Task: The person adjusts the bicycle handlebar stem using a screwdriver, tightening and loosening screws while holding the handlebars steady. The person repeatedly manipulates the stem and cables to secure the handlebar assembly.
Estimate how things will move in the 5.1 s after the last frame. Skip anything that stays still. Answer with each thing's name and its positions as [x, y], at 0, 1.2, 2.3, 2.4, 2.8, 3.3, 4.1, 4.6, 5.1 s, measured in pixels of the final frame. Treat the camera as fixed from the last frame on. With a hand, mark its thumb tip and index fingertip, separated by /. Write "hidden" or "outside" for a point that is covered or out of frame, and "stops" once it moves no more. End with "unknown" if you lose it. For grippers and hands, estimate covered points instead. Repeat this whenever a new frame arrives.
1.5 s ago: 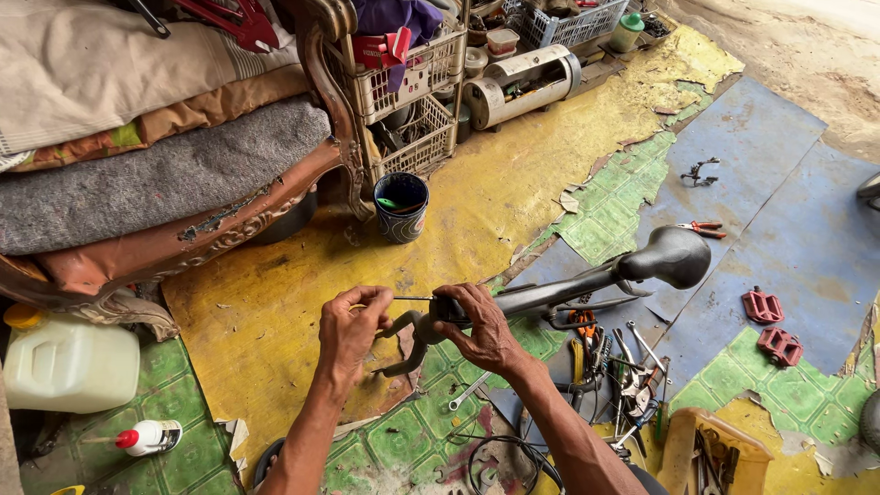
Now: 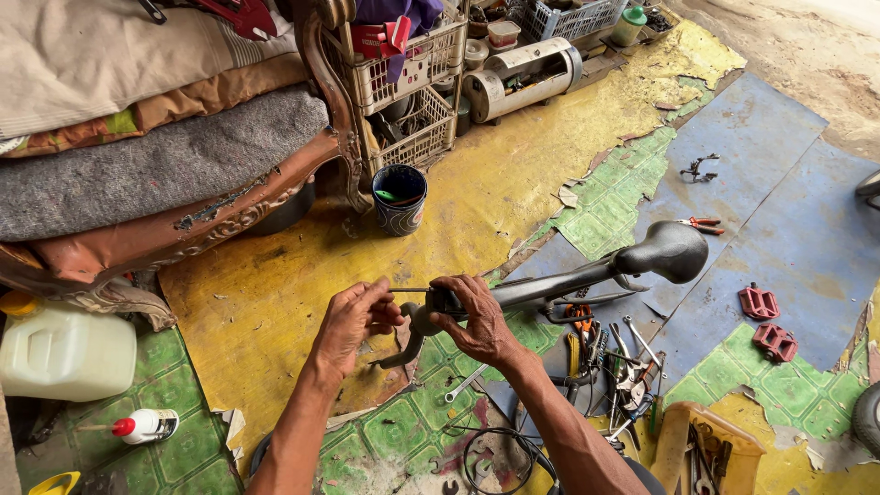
left hand: [384, 286]/[391, 298] [388, 287]/[383, 268] [385, 291]/[387, 299] [385, 299]/[387, 296] [384, 288]/[381, 288] [385, 287]/[375, 267] [383, 283]/[384, 293] [381, 292]/[378, 284] [385, 285]/[379, 285]

